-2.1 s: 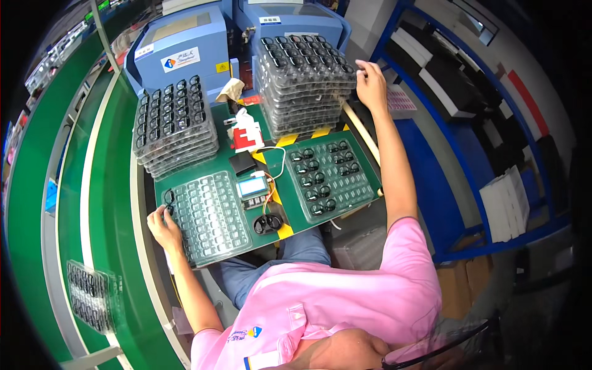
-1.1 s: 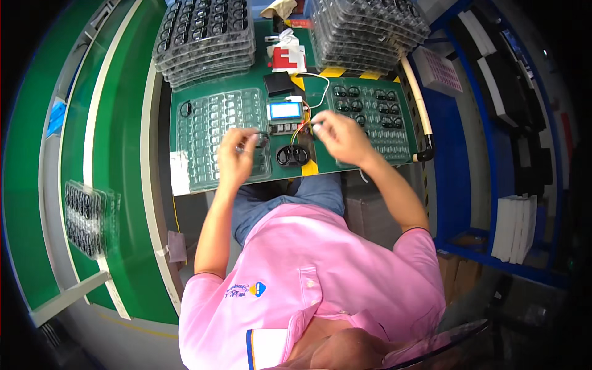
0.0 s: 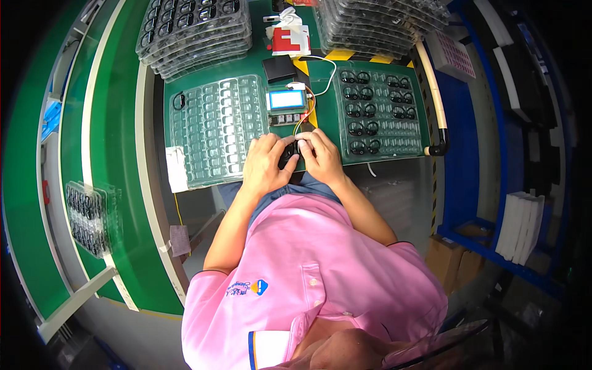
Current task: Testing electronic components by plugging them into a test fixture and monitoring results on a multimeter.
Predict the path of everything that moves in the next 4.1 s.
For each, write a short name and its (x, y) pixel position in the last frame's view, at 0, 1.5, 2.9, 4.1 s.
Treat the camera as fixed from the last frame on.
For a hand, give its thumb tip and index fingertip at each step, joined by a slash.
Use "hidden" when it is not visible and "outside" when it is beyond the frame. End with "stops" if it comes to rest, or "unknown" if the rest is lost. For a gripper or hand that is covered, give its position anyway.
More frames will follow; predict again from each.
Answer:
black ear-hook earbud: (288, 150) (286, 149) (286, 150) (283, 181)
black ear-hook earbud: (301, 148) (298, 148) (300, 148) (309, 188)
left hand: (294, 157)/(293, 139) (293, 157)/(291, 138) (293, 157)/(291, 140) (270, 187)/(277, 157)
right hand: (302, 142)/(300, 138) (304, 141)/(300, 136) (299, 145)/(300, 139) (337, 177)/(323, 163)

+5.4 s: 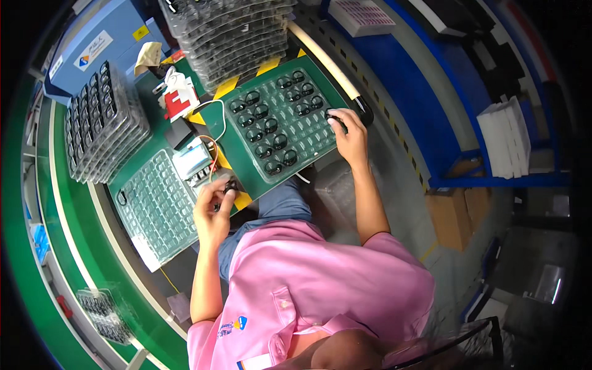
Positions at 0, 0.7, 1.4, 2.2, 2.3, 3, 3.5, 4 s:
black ear-hook earbud: (228, 188) (313, 125) stops
black ear-hook earbud: (122, 197) (122, 197) (125, 195) (127, 192) (126, 191) (123, 190) (210, 201) (213, 200)
black ear-hook earbud: hidden hidden hidden hidden hidden (168, 20) (227, 190) (227, 191)
left hand: (231, 194)/(226, 180) (313, 133)/(316, 120) (135, 184)/(133, 186) (123, 193)/(121, 189) (123, 193)/(119, 189) (123, 196)/(117, 186) (204, 197)/(203, 191) (223, 202)/(213, 189)
right hand: (332, 120)/(333, 112) (331, 125)/(326, 117) (336, 123)/(331, 115) (297, 21)/(293, 9) outside (171, 10)/(163, 7) (231, 182)/(220, 179) (229, 189)/(222, 184)

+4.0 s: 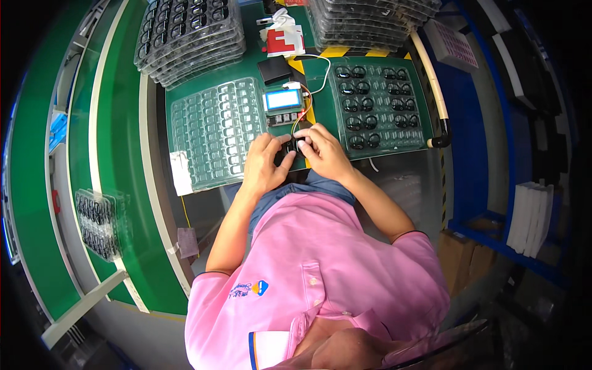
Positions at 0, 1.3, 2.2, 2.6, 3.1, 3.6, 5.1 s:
black ear-hook earbud: (286, 148) (283, 149) (286, 178) (287, 186) (299, 188) (309, 165) (397, 138)
black ear-hook earbud: (300, 145) (304, 144) (322, 179) (320, 188) (326, 190) (356, 151) (411, 137)
left hand: (291, 154)/(287, 138) (290, 155)/(287, 143) (271, 184)/(280, 153) (274, 192)/(283, 161) (281, 197)/(294, 173) (302, 169)/(302, 146) (342, 154)/(335, 127)
right hand: (303, 144)/(298, 137) (300, 147)/(306, 140) (337, 175)/(326, 168) (335, 187)/(323, 175) (344, 184)/(330, 180) (363, 153)/(360, 140) (410, 146)/(424, 133)

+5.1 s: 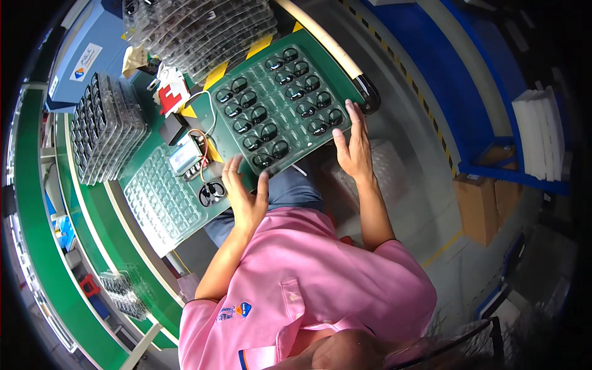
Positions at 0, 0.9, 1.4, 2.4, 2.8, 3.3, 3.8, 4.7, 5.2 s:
black ear-hook earbud: (306, 108) (320, 120) (276, 150) (111, 281) hidden hidden hidden hidden hidden
black ear-hook earbud: (323, 100) (340, 113) (307, 140) (107, 272) hidden hidden hidden hidden hidden
black ear-hook earbud: (317, 127) (332, 143) (295, 179) (122, 282) hidden hidden hidden hidden hidden
black ear-hook earbud: (334, 117) (353, 136) (323, 171) (117, 272) hidden hidden hidden hidden hidden
clear tray of paired earbuds: (279, 109) (289, 118) (234, 140) (107, 292) (110, 299) stops
left hand: (262, 174)/(239, 155) (252, 180)/(244, 163) (237, 226)/(252, 200) (128, 300)/(124, 293) (121, 306)/(120, 302) (119, 301)/(120, 296) (121, 301)/(128, 293) (123, 300)/(128, 288) (121, 254)/(123, 252)
right hand: (336, 129)/(349, 103) (359, 119)/(348, 107) (328, 152)/(317, 119) (193, 186)/(192, 159) (204, 177)/(205, 154) (206, 173)/(206, 152) (204, 174)/(202, 157) (214, 176)/(209, 164) (209, 183)/(206, 171)

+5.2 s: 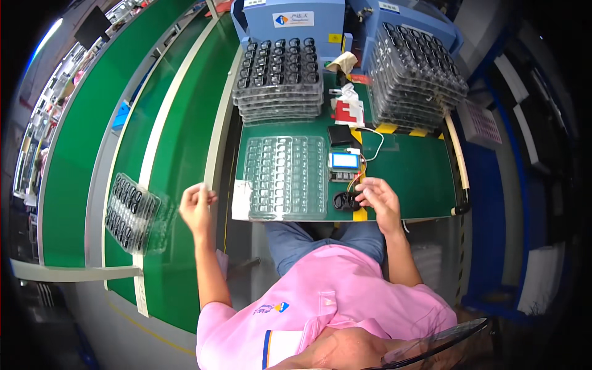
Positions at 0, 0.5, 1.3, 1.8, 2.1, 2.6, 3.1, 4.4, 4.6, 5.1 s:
clear empty plastic tray: (285, 177) (286, 178) (269, 169) (394, 183) (414, 185) (412, 172) stops
clear tray full of earbuds: (278, 67) (278, 67) (278, 67) (278, 67) (278, 67) (278, 67) (277, 64) (273, 48) (268, 58) (249, 149)
left hand: (203, 185)/(203, 185) (243, 199)/(240, 196) (214, 196)/(215, 187) (291, 188)/(290, 174) (279, 190)/(279, 182) (267, 130)/(258, 126) (256, 81)/(240, 106) (239, 70)/(243, 69) (227, 87)/(234, 85) (217, 191)/(218, 170)
right hand: (366, 190)/(363, 181) (359, 218)/(356, 210) (340, 211)/(345, 178) (428, 209)/(429, 199) (434, 215)/(436, 215) (426, 209)/(429, 211) (413, 202)/(421, 193) (403, 186)/(408, 179) stops

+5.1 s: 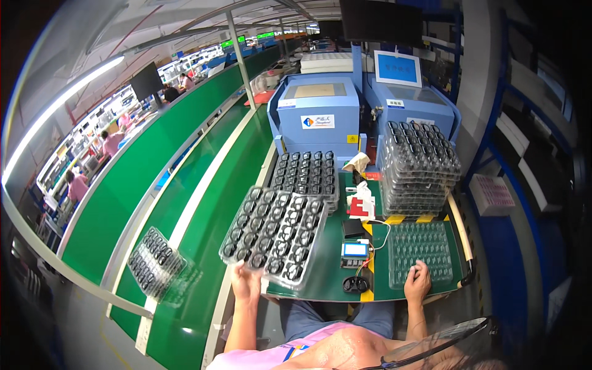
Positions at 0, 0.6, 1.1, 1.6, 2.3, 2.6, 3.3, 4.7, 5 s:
clear tray full of earbuds: (273, 233) (288, 260) (297, 252) stops
black ear-hook earbud: hidden hidden hidden hidden (303, 280) (309, 280) (312, 279) (318, 277) (339, 282)
black ear-hook earbud: hidden hidden hidden hidden hidden hidden (431, 150) (380, 265) (360, 284)
left hand: (240, 262)/(244, 247) (269, 286)/(264, 281) (279, 281)/(273, 281) (268, 281)/(270, 289) (306, 279)/(308, 275) (310, 278)/(313, 273) (315, 278)/(315, 276) (316, 274)/(315, 272) (333, 279)/(334, 277)
right hand: (413, 268)/(418, 261) (416, 267)/(420, 260) (415, 268)/(420, 261) (413, 271)/(417, 265) (410, 270)/(415, 263) (409, 274)/(413, 267) (428, 153)/(429, 141) (385, 262)/(387, 258) (364, 281)/(366, 277)

